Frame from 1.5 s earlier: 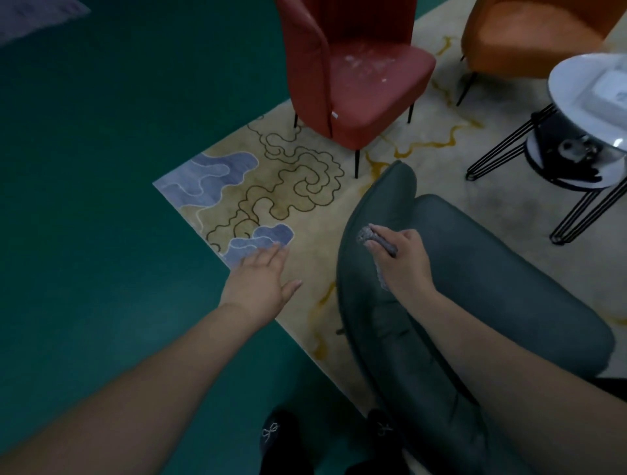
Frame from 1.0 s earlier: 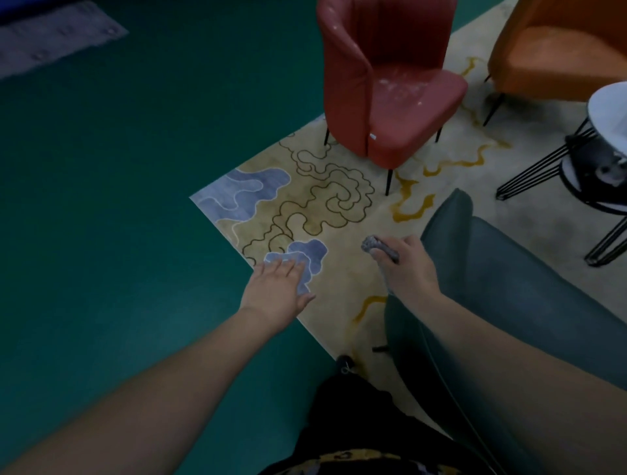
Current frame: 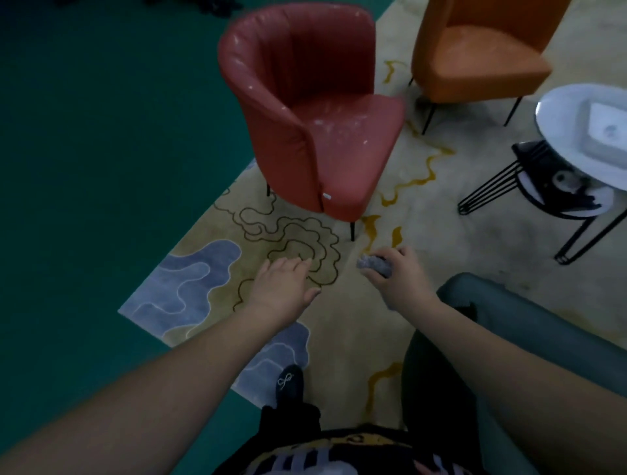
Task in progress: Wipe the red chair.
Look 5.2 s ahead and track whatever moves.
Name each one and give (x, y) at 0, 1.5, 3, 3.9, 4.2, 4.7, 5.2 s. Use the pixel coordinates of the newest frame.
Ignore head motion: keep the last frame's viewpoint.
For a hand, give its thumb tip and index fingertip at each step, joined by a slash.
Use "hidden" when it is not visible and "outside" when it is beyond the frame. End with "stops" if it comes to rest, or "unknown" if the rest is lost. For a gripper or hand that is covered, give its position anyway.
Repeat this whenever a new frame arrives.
small gray cleaning cloth: (375, 265) (403, 79) (304, 110) (296, 125) (309, 132) (304, 133) (313, 143)
left hand: (320, 283)/(309, 252) (355, 99)/(345, 90) (309, 148)/(288, 135) (308, 147)/(291, 141) (309, 152)/(294, 147) (317, 156)/(302, 149) (321, 159)/(307, 151)
right hand: (362, 267)/(369, 255) (398, 75)/(398, 74) (302, 111)/(296, 106) (298, 123)/(296, 122) (310, 132)/(306, 133) (305, 134)/(299, 134) (315, 143)/(309, 145)

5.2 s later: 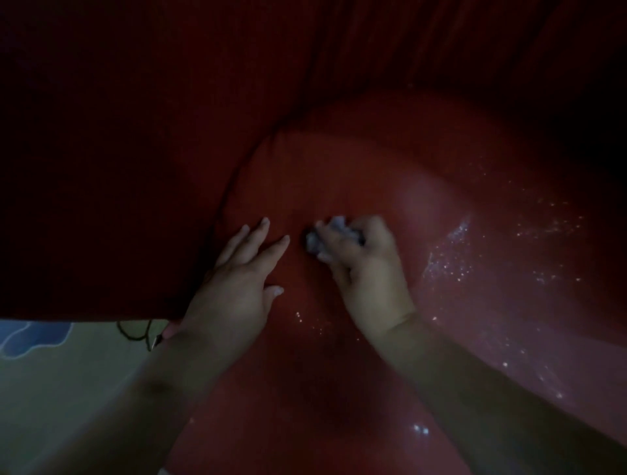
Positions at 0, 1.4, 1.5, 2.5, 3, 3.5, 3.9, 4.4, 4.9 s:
small gray cleaning cloth: (331, 238) (355, 298) (344, 286) (431, 326) (458, 241) (440, 228) (481, 200) (487, 200) (479, 195)
left hand: (283, 288)/(290, 230) (289, 360)/(276, 275) (295, 359)/(276, 272) (364, 349)/(336, 271) (388, 319)/(363, 244) (411, 282)/(387, 213) (432, 257)/(406, 188) (445, 238)/(424, 164) (449, 237)/(434, 164)
right hand: (330, 248)/(318, 228) (351, 306)/(343, 279) (336, 298)/(332, 270) (423, 336)/(414, 307) (446, 243)/(454, 233) (433, 239)/(435, 210) (473, 209)/(476, 185) (476, 205)/(483, 180) (471, 202)/(473, 177)

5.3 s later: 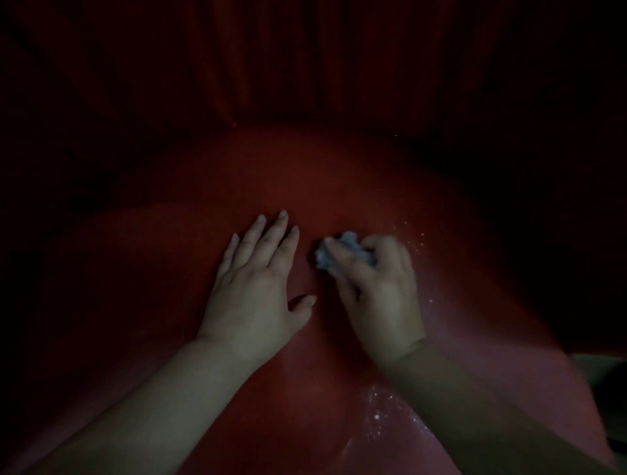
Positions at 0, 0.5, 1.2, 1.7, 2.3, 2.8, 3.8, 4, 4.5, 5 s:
small gray cleaning cloth: (342, 254) (378, 234) (431, 277) (379, 323) (436, 318) (477, 372) (328, 422) (391, 404) (344, 448) (291, 461)
left hand: (319, 294)/(297, 218) (350, 296)/(330, 220) (347, 313)/(328, 238) (345, 347)/(336, 267) (332, 392)/(335, 304) (328, 415)/(335, 327) (278, 443)/(287, 356) (272, 444)/(281, 360) outside/(255, 398) outside/(256, 404)
right hand: (335, 262)/(333, 234) (369, 241)/(370, 214) (421, 282)/(426, 255) (373, 331)/(369, 301) (430, 323)/(437, 297) (469, 375)/(483, 349) (327, 431)/(326, 396) (385, 413)/(391, 383) (332, 464)/(333, 422) (281, 469)/(293, 432)

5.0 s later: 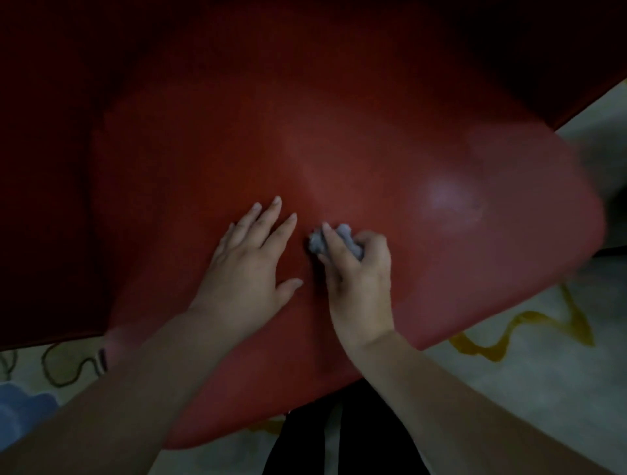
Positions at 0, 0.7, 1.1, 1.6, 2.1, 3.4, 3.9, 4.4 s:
small gray cleaning cloth: (334, 243) (354, 238) (355, 220) (426, 186) (484, 178) (318, 173) (254, 140) (283, 247)
left hand: (303, 280)/(294, 208) (268, 281)/(259, 213) (254, 280)/(245, 209) (298, 266)/(278, 192) (365, 243)/(352, 170) (285, 254)/(244, 186) (224, 301)/(176, 240) (202, 319)/(159, 259)
right hand: (328, 250)/(330, 223) (346, 251)/(345, 228) (350, 225)/(347, 206) (421, 193)/(420, 175) (484, 180)/(484, 166) (311, 183)/(303, 166) (254, 146)/(242, 118) (277, 259)/(269, 243)

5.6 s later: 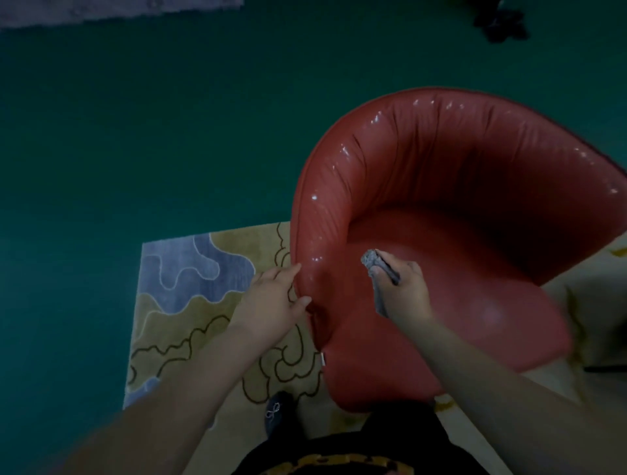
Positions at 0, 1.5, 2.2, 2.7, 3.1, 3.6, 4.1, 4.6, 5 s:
small gray cleaning cloth: (378, 271) (334, 261) (328, 242) (307, 241) (313, 231) (329, 205) (314, 199) (326, 186) (325, 184)
left hand: (309, 293)/(298, 256) (300, 251)/(302, 199) (297, 255)/(302, 203) (292, 245)/(300, 190) (299, 228)/(297, 184) (302, 225)/(299, 180) (302, 222)/(300, 173) (311, 205)/(307, 157) (314, 192)/(313, 146)
right hand: (378, 268)/(379, 252) (335, 255)/(347, 246) (330, 236)/(342, 225) (298, 241)/(306, 227) (306, 227)/(316, 214) (330, 201)/(340, 192) (307, 199)/(315, 185) (320, 186)/(329, 172) (320, 182)/(329, 170)

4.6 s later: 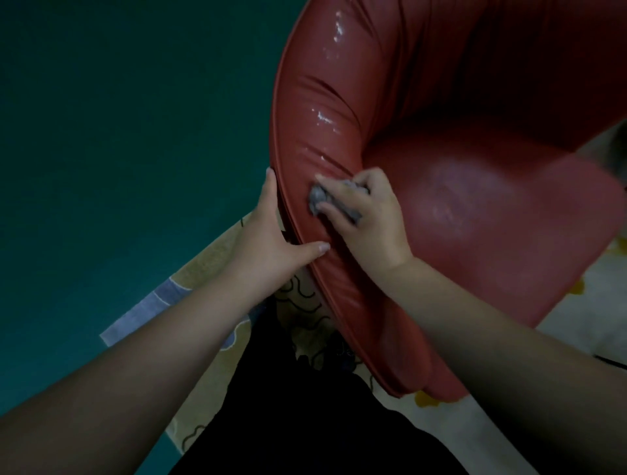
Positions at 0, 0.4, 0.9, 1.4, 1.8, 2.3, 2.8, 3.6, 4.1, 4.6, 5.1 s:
small gray cleaning cloth: (332, 199) (329, 197) (325, 150) (322, 112) (328, 101) (324, 97) (332, 68) (374, 41) (348, 15) (378, 41) outside
left hand: (330, 245)/(270, 163) (321, 222)/(266, 137) (308, 195)/(283, 118) (310, 173)/(266, 87) (309, 166)/(271, 74) (310, 159)/(271, 64) (326, 120)/(282, 33) (342, 70)/outside (338, 66)/outside (337, 65)/outside (334, 72)/(297, 1)
right hand: (324, 204)/(325, 173) (321, 198)/(323, 169) (316, 152)/(318, 127) (318, 108)/(323, 87) (323, 98)/(331, 76) (313, 96)/(321, 72) (325, 63)/(333, 41) (371, 37)/outside (345, 20)/outside (373, 46)/(375, 8) outside

